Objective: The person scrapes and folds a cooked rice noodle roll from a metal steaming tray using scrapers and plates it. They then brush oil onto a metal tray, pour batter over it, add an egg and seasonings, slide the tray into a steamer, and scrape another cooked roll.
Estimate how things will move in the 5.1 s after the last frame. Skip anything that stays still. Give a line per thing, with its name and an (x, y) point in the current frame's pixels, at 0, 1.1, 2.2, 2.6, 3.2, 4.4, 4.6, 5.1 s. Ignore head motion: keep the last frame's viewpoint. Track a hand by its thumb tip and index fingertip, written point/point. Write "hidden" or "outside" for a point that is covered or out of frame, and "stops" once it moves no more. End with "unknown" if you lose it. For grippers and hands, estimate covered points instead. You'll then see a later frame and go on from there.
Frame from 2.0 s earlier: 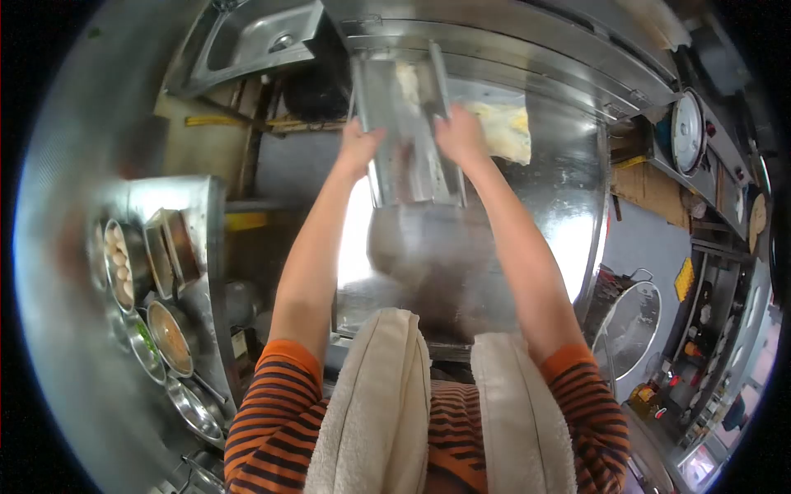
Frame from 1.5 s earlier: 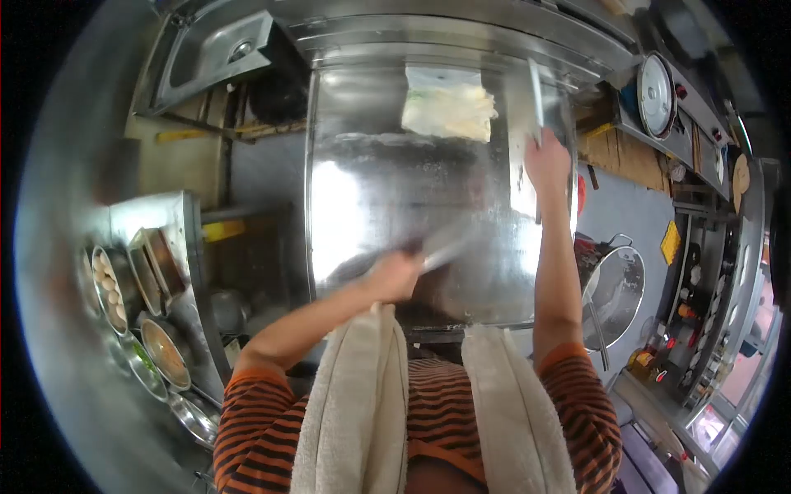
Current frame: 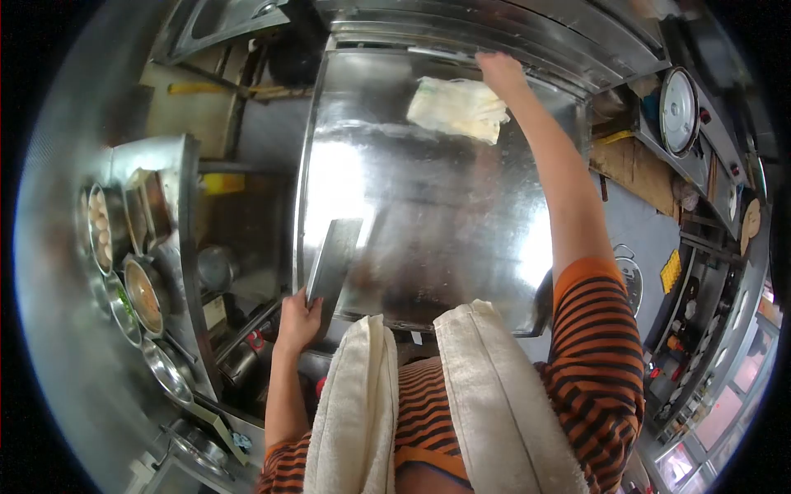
flat metal scraper: (331, 274) (311, 245) (330, 217) (324, 231) (319, 231) (331, 230) (349, 200) (439, 131)
flat metal scraper: (476, 64) (435, 131) (501, 141) (464, 156) (433, 162) (490, 151) (509, 185) (455, 207)
rice noodle roll with egg: (457, 109) (455, 163) (444, 173) (431, 171) (445, 168) (446, 167) (448, 164) (454, 170)
left hand: (319, 299)/(314, 297) (303, 257)/(300, 259) (319, 227)/(314, 223) (318, 243)/(313, 238) (316, 243)/(307, 241) (326, 234)/(319, 232) (343, 198)/(336, 192) (430, 135)/(432, 125)
right hand: (486, 64)/(483, 61) (473, 133)/(473, 124) (497, 162)/(508, 168) (473, 156)/(481, 156) (437, 161)/(445, 158) (494, 177)/(502, 176) (514, 174)/(521, 177) (472, 214)/(471, 218)

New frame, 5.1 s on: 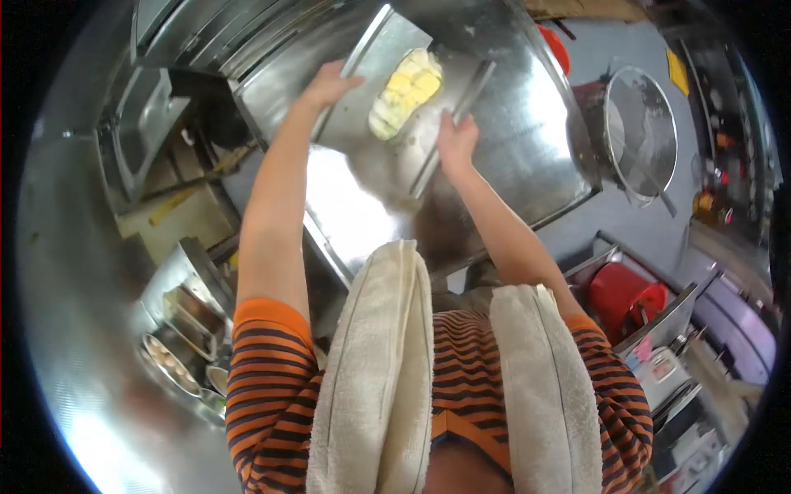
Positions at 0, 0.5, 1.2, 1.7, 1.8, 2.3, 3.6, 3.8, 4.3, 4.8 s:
flat metal scraper: (368, 74) (561, 210) (607, 408) (620, 412) (616, 413) (565, 458) (315, 446) stops
flat metal scraper: (439, 126) (549, 246) (556, 389) (540, 387) (547, 377) (530, 414) (315, 438) stops
rice noodle roll with egg: (405, 94) (573, 240) (585, 402) stops
large metal steaming tray: (426, 154) (426, 154) (426, 154) (426, 154) (426, 154) (426, 154) (426, 154) (417, 145) (402, 133) (414, 125)
left hand: (361, 82)/(358, 74) (562, 228)/(562, 214) (604, 404)/(606, 400) (619, 400)/(622, 398) (617, 401)/(620, 398) (566, 453)/(557, 448) (335, 369)/(330, 365) (356, 295)/(346, 292) (304, 274)/(315, 273) (295, 293)/(315, 290)
right hand: (451, 118)/(453, 122) (583, 278)/(576, 282) (573, 421)/(568, 418) (568, 423)/(561, 421) (569, 417)/(562, 416) (542, 463)/(540, 458) (535, 232)/(545, 221) (576, 204)/(590, 195) (557, 158)/(560, 165) (595, 130)/(596, 150)

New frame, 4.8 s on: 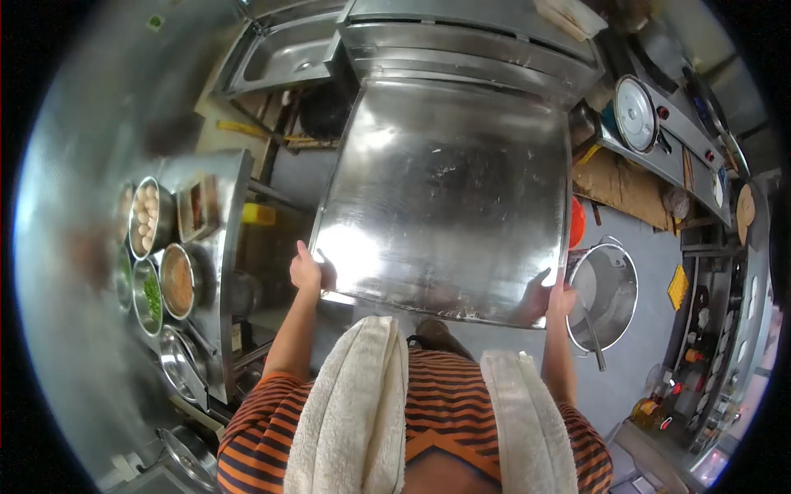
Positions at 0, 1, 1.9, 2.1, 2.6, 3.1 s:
left hand: (300, 243)/(308, 257) (384, 207)/(382, 206) (529, 341)/(535, 338) (564, 378)/(571, 374) (604, 420)/(604, 419) (654, 396)/(648, 390)
right hand: (561, 269)/(557, 289) (539, 248)/(543, 245) (484, 477)/(483, 477) (516, 488)/outside outside (597, 467)/(595, 471)

